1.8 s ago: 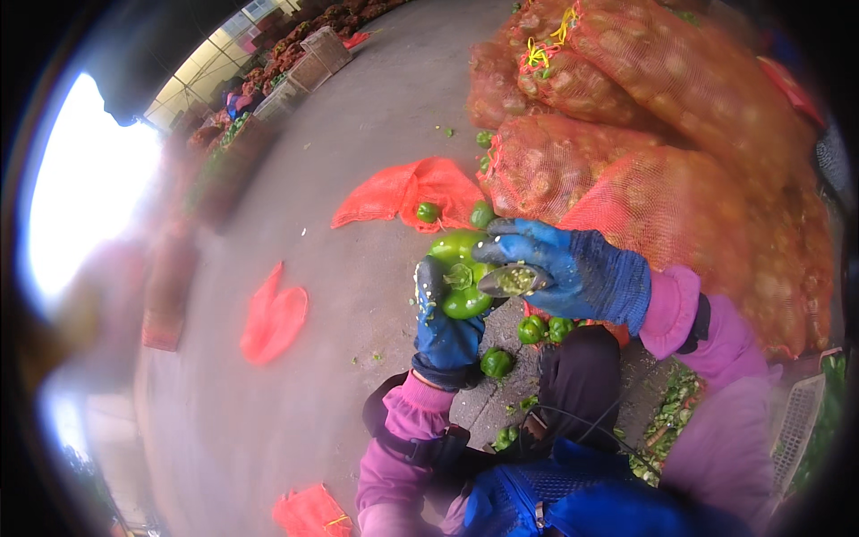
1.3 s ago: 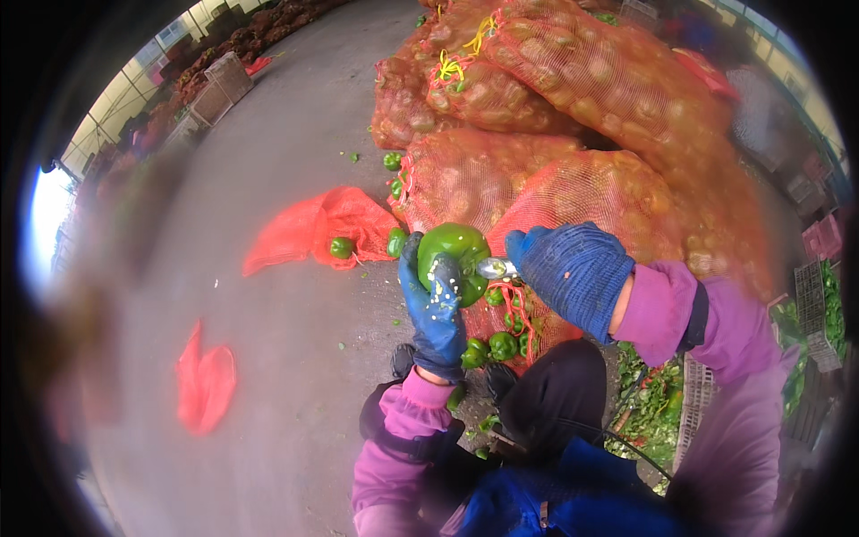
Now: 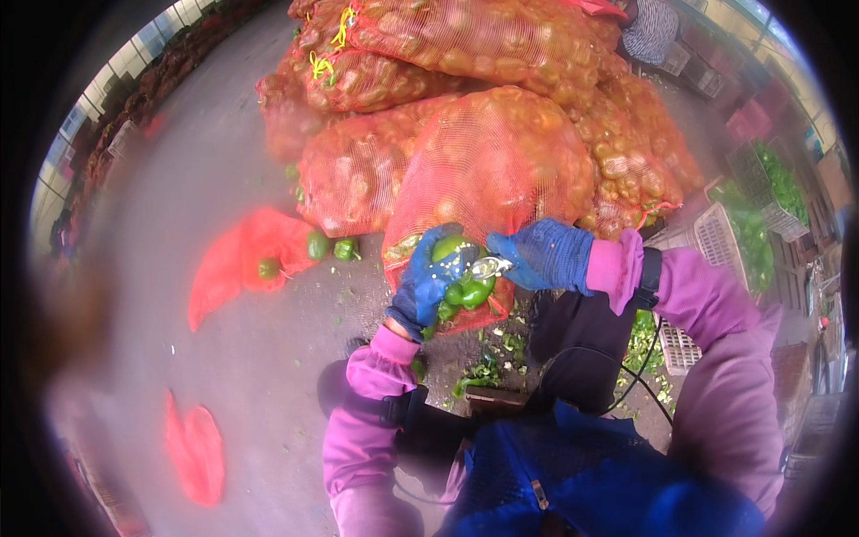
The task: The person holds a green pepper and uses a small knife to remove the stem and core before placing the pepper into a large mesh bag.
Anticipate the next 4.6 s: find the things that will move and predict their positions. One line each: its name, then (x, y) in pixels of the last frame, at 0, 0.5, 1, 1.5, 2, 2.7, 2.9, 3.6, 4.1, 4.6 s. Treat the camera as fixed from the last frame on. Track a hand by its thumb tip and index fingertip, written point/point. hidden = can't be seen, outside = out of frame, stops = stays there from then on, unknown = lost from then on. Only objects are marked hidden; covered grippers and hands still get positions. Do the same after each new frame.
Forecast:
small metal coring knife: (491, 267) (509, 234) (491, 267) (513, 187) (508, 260) (493, 268) (480, 268) (549, 229) (527, 262) (465, 349)
green bell pepper: (463, 270) (468, 248) (476, 273) (489, 282) (466, 240) (472, 251) (460, 246) (464, 237) (492, 249) (492, 269)
left hand: (456, 254)/(460, 225) (427, 224)/(453, 209) (459, 253)/(457, 236) (463, 256)/(477, 243) (443, 238)/(440, 216) (472, 247)/(460, 219) (458, 243)/(443, 219) (419, 231)/(452, 213) (481, 243)/(470, 220) (468, 255)/(482, 247)
right hand: (496, 257)/(494, 253) (528, 239)/(528, 224) (507, 260)/(502, 249) (509, 204)/(511, 205) (512, 287)/(513, 275) (512, 275)/(517, 263) (477, 291)/(478, 273) (528, 228)/(517, 222) (543, 275)/(550, 263) (491, 314)/(489, 306)

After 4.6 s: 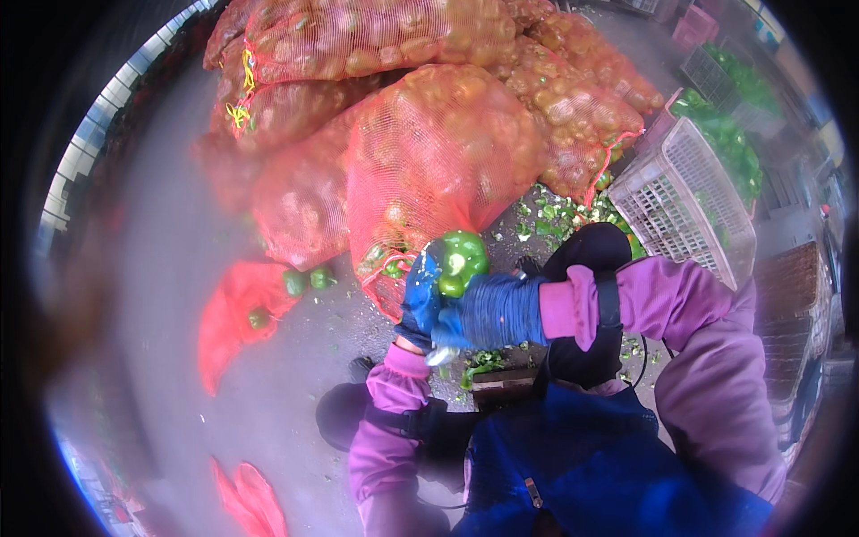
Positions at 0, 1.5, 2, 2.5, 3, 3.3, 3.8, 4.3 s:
small metal coring knife: (443, 354) (527, 194) (440, 263) (436, 281) (442, 263) (420, 269) (449, 194) (464, 274)
green bell pepper: hidden hidden (368, 283) (389, 282) (393, 259) (394, 273) (438, 274) (442, 276)
left hand: (427, 256)/(442, 242) (441, 369)/(413, 367) (333, 281)/(362, 251) (358, 280)/(370, 239) (397, 262)/(363, 228) (383, 257)/(375, 236) (387, 259)/(423, 238) (418, 264)/(418, 239)
right hand: (460, 313)/(456, 305) (536, 207)/(518, 188) (467, 275)/(455, 252) (464, 298)/(466, 272) (461, 277)/(466, 258) (442, 277)/(445, 257) (453, 226)/(447, 208) (488, 263)/(488, 254)

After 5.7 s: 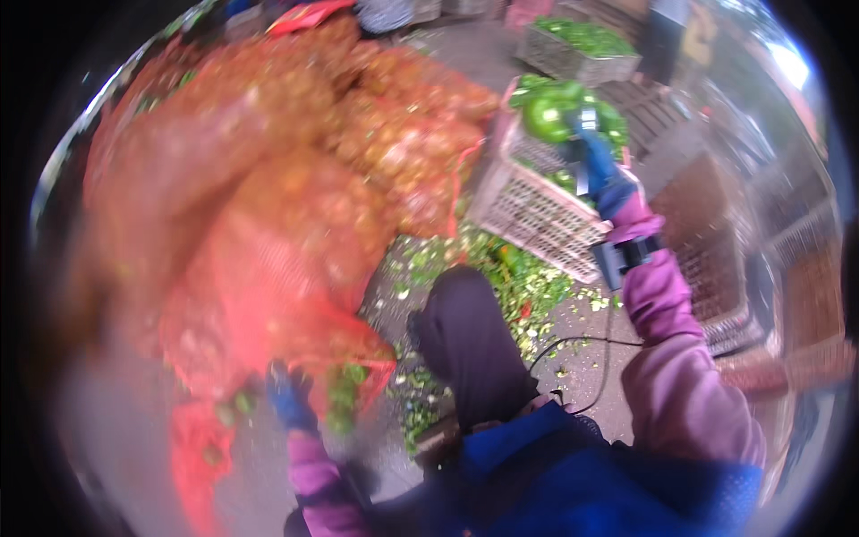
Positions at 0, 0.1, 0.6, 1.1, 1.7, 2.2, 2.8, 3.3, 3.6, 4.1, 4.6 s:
small metal coring knife: (585, 141) (644, 136) (438, 177) (278, 305) (286, 369) (309, 395) (318, 372) (322, 374) (293, 365) (331, 355) (333, 367)
green bell pepper: (341, 418) (341, 418) (350, 417) (256, 362) (299, 420) (273, 415) (275, 393) (291, 392) (294, 395) (289, 385) (317, 390)
left hand: (277, 366)/(275, 355) (282, 370)/(283, 368) (360, 408)/(335, 417) (257, 383)/(270, 356) (255, 405)/(275, 363) (241, 410)/(257, 366) (269, 389)/(255, 361) (272, 386)/(274, 361) (277, 381)/(288, 354) (266, 388)/(274, 357) (297, 379)/(306, 363)
right hand: (577, 125)/(564, 130) (614, 136)/(610, 136) (452, 195)/(442, 177) (284, 326)/(291, 319) (309, 390)/(312, 364) (338, 397)/(334, 373) (340, 379)/(344, 357) (344, 386)/(345, 368) (299, 392)/(286, 367) (354, 355)/(355, 334) (353, 356)/(352, 344)

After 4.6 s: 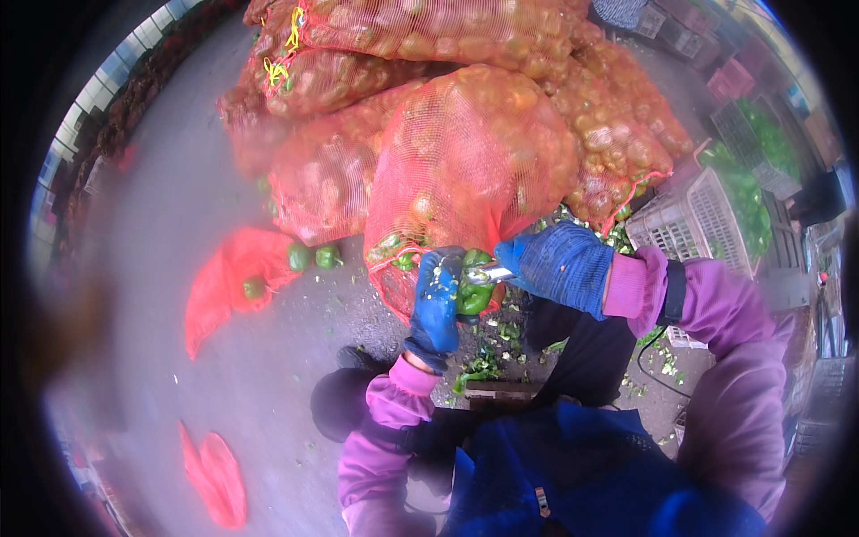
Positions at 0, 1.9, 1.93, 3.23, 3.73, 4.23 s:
small metal coring knife: (490, 273) (503, 297) (502, 299) (516, 259) (513, 275) (496, 294)
green bell pepper: (468, 283) (484, 313) (487, 315) hidden (483, 298) (479, 313)
left hand: (453, 263)/(464, 254) (470, 294)/(479, 284) (470, 295)/(479, 287) unknown
right hand: (517, 273)/(522, 262) (519, 309)/(516, 289) (518, 311)/(513, 289) (540, 282)/(538, 264) (528, 284)/(532, 277) (502, 313)/(497, 292)

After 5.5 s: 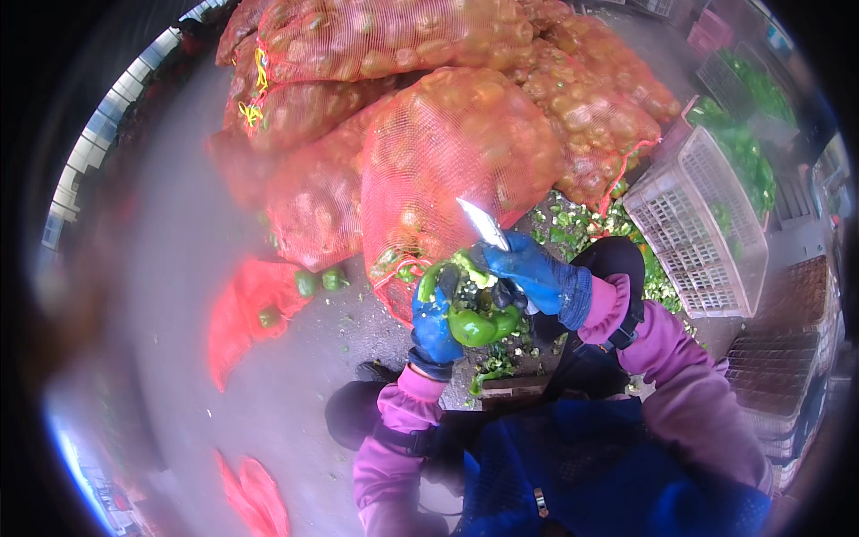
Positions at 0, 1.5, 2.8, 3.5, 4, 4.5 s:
small metal coring knife: (485, 226) (565, 183) (519, 211) (509, 287) (506, 251) (496, 272)
green bell pepper: hidden (445, 294) (456, 268) (476, 308) (460, 297) (461, 292)
left hand: (440, 282)/(446, 264) (462, 311)/(442, 305) (476, 308)/(431, 232) (485, 339)/(460, 267) (483, 333)/(442, 257) (473, 326)/(447, 259)
right hand: (483, 255)/(465, 255) (572, 195)/(560, 176) (517, 253)/(487, 216) (527, 271)/(525, 267) (513, 290)/(485, 276) (536, 257)/(519, 248)

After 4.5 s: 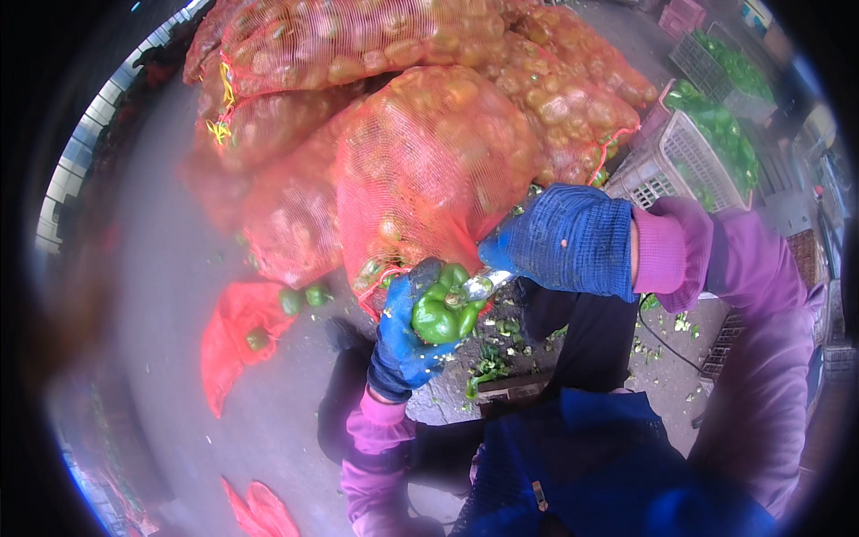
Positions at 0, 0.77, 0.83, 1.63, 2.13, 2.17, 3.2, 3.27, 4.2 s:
small metal coring knife: (482, 285) (512, 265) (526, 233) (600, 121) hidden hidden (535, 230) (523, 230) (491, 210)
green bell pepper: (447, 306) (455, 301) (454, 298) (467, 270) (758, 138) (761, 153) hidden hidden hidden
left hand: (462, 340)/(429, 273) (485, 351)/(456, 278) (485, 342)/(438, 269) (493, 299)/(439, 238) (692, 175)/(675, 127) (685, 186)/(671, 142) (459, 302)/(437, 304) (447, 306)/(430, 306) (477, 285)/(455, 257)
right hand: (523, 266)/(504, 258) (529, 328)/(521, 326) (532, 286)/(517, 288) (578, 142)/(572, 140) (618, 203)/(617, 188) (624, 203)/(622, 190) (549, 235)/(533, 211) (543, 237)/(528, 216) (493, 230)/(482, 220)

